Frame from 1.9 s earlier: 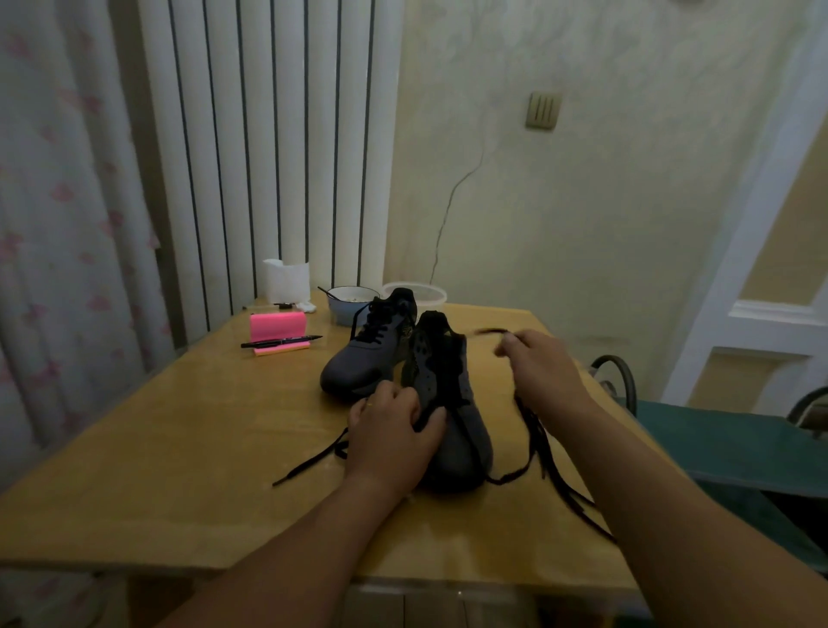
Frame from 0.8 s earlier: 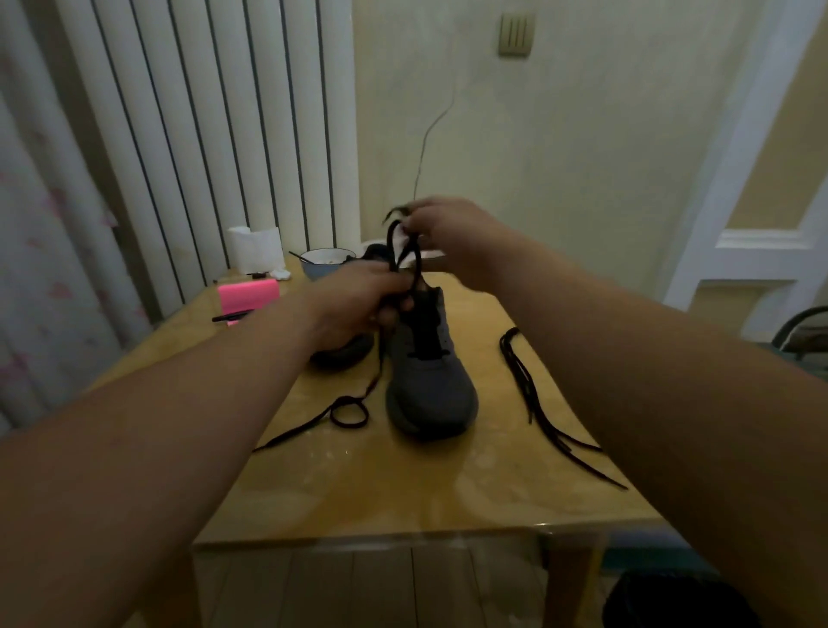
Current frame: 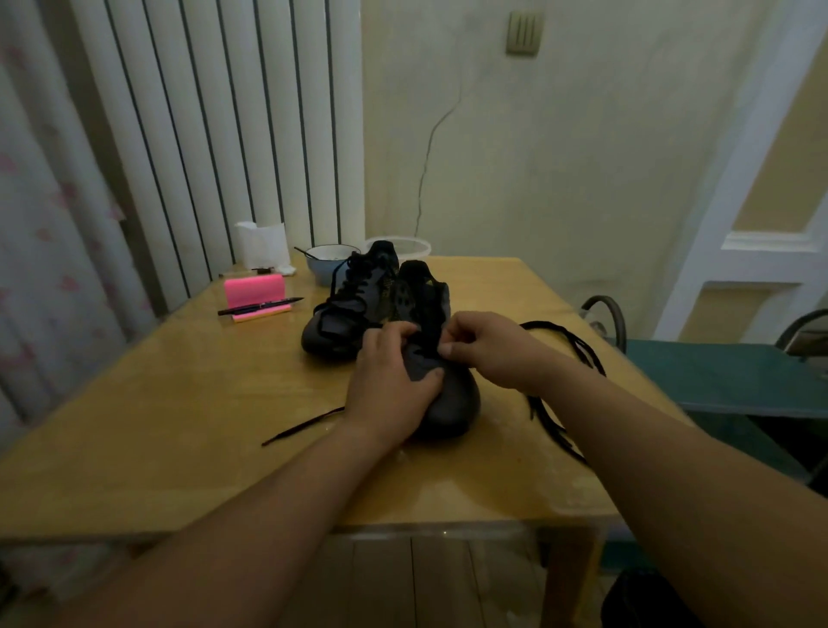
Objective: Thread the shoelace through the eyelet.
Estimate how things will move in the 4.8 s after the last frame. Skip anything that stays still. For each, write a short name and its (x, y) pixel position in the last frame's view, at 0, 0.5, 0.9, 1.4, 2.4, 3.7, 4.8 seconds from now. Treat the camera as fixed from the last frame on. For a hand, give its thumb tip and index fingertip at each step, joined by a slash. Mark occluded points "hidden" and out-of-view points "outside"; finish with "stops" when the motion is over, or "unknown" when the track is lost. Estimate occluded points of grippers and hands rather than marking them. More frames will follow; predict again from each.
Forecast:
black shoelace: (408, 339) (407, 338) (405, 332) (407, 356) (444, 380) (477, 405) (493, 396)
left hand: (440, 373)/(416, 331) (437, 372)/(424, 339) (439, 372)/(415, 331) (434, 367)/(393, 305) (433, 366)/(397, 310) (438, 363)/(403, 334) (435, 364)/(411, 337)
right hand: (441, 346)/(442, 348) (444, 357)/(446, 351) (432, 353)/(431, 348) (439, 361)/(455, 375) (465, 319)/(475, 353) (443, 339)/(473, 363) (497, 292)/(502, 310)

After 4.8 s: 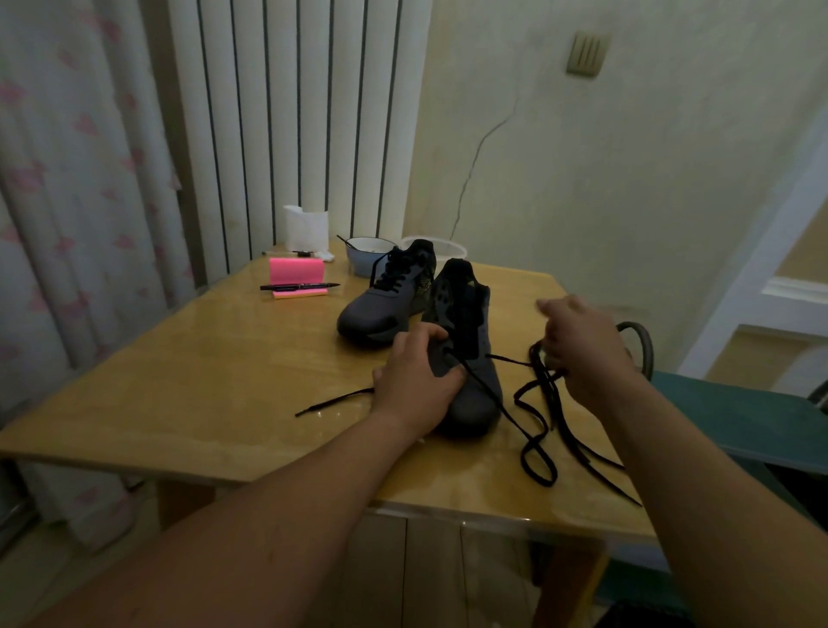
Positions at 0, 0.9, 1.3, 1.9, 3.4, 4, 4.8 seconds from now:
black shoelace: (517, 401) (505, 408) (498, 404) (443, 382) (513, 396) (511, 407) (509, 404)
left hand: (464, 363)/(445, 334) (449, 353)/(450, 343) (425, 334)/(434, 346) (399, 338)/(396, 343) (446, 339)/(434, 350) (415, 339)/(409, 328) (447, 342)/(426, 352)
right hand: (535, 302)/(537, 320) (477, 350)/(497, 342) (460, 361)/(492, 348) (460, 347)/(496, 342) (548, 321)/(561, 310) (474, 331)/(493, 353) (482, 325)/(488, 352)

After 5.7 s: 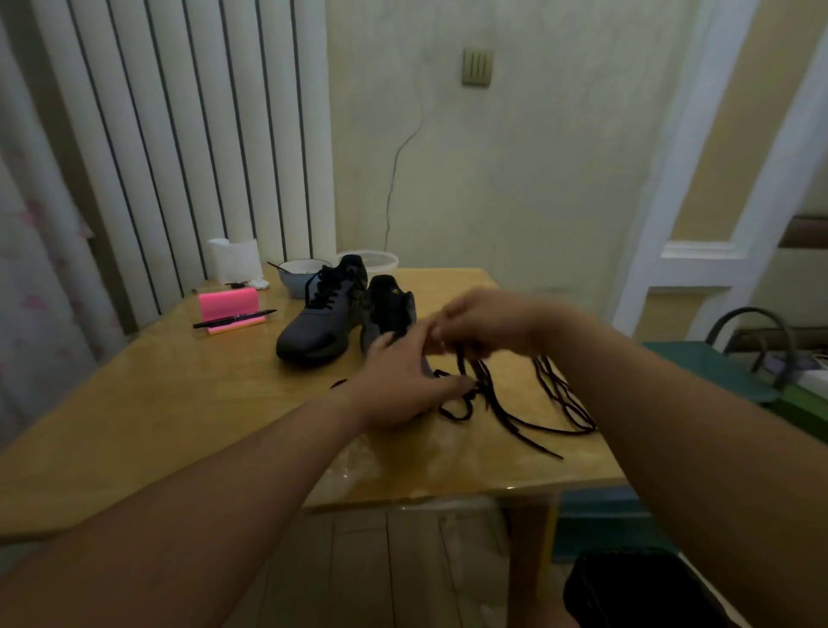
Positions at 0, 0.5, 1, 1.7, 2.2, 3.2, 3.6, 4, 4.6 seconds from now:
gray sneaker: (392, 339) (392, 356) (392, 356) (387, 352) (421, 323) (413, 313) stops
gray sneaker: (322, 313) (322, 313) (322, 313) (322, 313) (334, 304) (359, 372) stops
black shoelace: (476, 382) (413, 365) (388, 319) (241, 376) (212, 374) stops
black shoelace: (326, 290) (326, 290) (326, 290) (326, 290) (326, 290) (360, 342) stops
left hand: (463, 374)/(449, 325) (386, 352)/(380, 362) (403, 275)/(417, 301) (258, 361)/(228, 343) (351, 335)/(306, 293) (341, 321)/(332, 316) (355, 312)/(356, 302) (343, 285)/(344, 302) (350, 310)/(343, 316)
right hand: (437, 347)/(439, 357) (447, 392)/(453, 380) (399, 316)/(396, 325) (359, 340)/(416, 291) (406, 310)/(448, 273) (385, 327)/(383, 333) (388, 297)/(375, 284) (393, 314)/(374, 294) (370, 303)/(377, 289)

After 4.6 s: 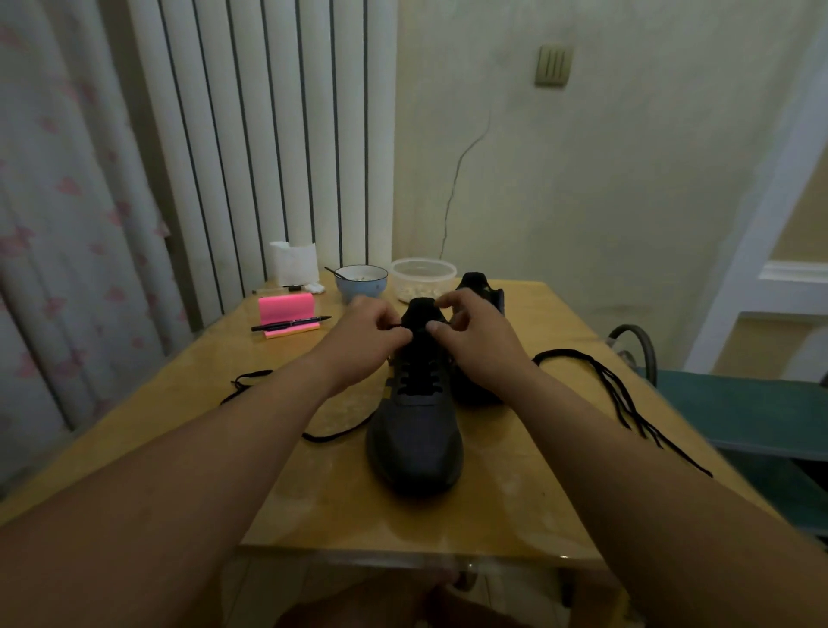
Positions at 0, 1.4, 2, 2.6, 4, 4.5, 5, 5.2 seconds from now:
black shoelace: (419, 359) (430, 358) (407, 359) (420, 356) (409, 340) (414, 361) (401, 358) (401, 357)
left hand: (410, 329)/(402, 334) (413, 336)/(404, 342) (391, 308)/(381, 341) (417, 347)/(390, 354) (399, 326)/(382, 300) (421, 333)/(423, 344) (420, 309)/(413, 324) (429, 307)/(415, 326)
right hand: (431, 322)/(439, 307) (445, 335)/(441, 319) (428, 356)/(449, 362) (415, 318)/(414, 318) (445, 339)/(460, 331) (423, 360)/(446, 358) stops

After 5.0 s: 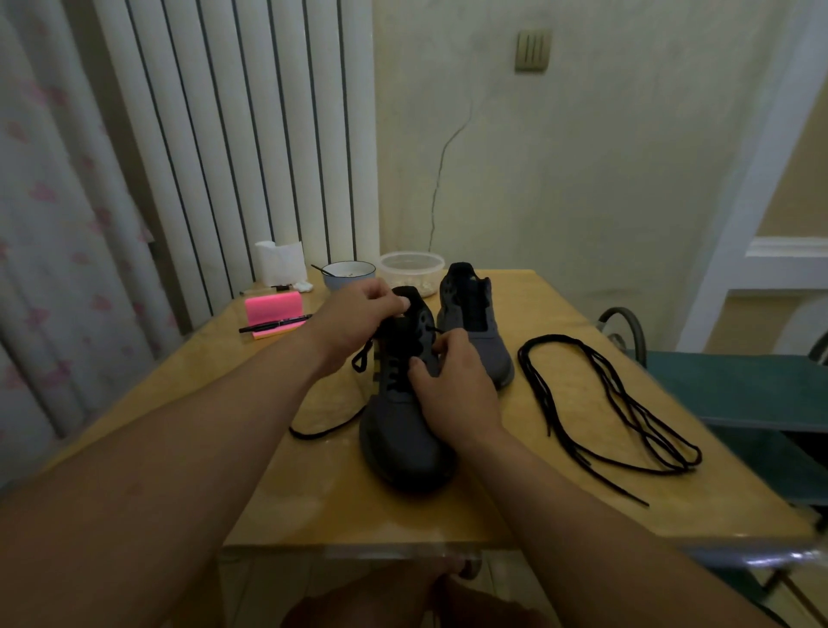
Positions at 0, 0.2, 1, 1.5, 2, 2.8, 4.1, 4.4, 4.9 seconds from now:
black shoelace: (388, 351) (389, 350) (390, 360) (376, 351) (405, 354) (405, 354) (414, 347) (408, 351) (400, 363)
left hand: (405, 301)/(398, 316) (413, 298)/(401, 318) (398, 337)/(382, 357) (312, 335)/(290, 323) (403, 353)/(378, 340) (407, 357)/(391, 353) (404, 331)/(401, 305) (409, 338)/(428, 330) (417, 331)/(412, 336)
right hand: (413, 355)/(434, 349) (413, 354)/(435, 348) (414, 354)/(435, 350) (422, 332)/(435, 328) (410, 323)/(411, 338) (389, 330)/(409, 339) (408, 348)/(438, 347) (421, 347)/(441, 353) (424, 346)/(446, 351)

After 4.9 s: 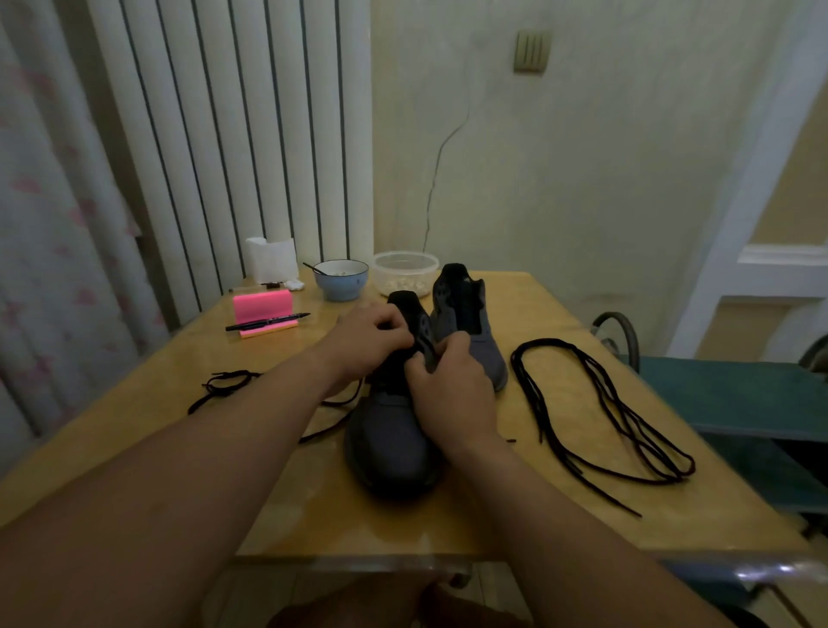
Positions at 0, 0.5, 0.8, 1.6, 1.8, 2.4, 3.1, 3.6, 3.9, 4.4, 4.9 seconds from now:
black shoelace: (391, 366) (389, 364) (385, 364) (361, 362) (362, 371) (390, 357) (395, 347) (394, 346) (397, 338) (412, 329) (429, 308)
left hand: (409, 334)/(404, 339) (396, 325)/(409, 334) (396, 339)/(379, 345) (240, 310)/(290, 341) (272, 346)/(261, 367) (344, 331)/(330, 358) (399, 365)/(382, 366) (401, 363)/(378, 360) (400, 365)/(378, 361) stops
right hand: (416, 349)/(439, 354) (414, 354)/(438, 366) (413, 351)/(435, 366) (415, 352)/(435, 367) (413, 348)/(435, 348) (393, 336)/(385, 333) (393, 321)/(405, 339) (401, 307)/(404, 328) (406, 276)/(408, 298) (446, 220)/(432, 237) (473, 198)/(460, 209)

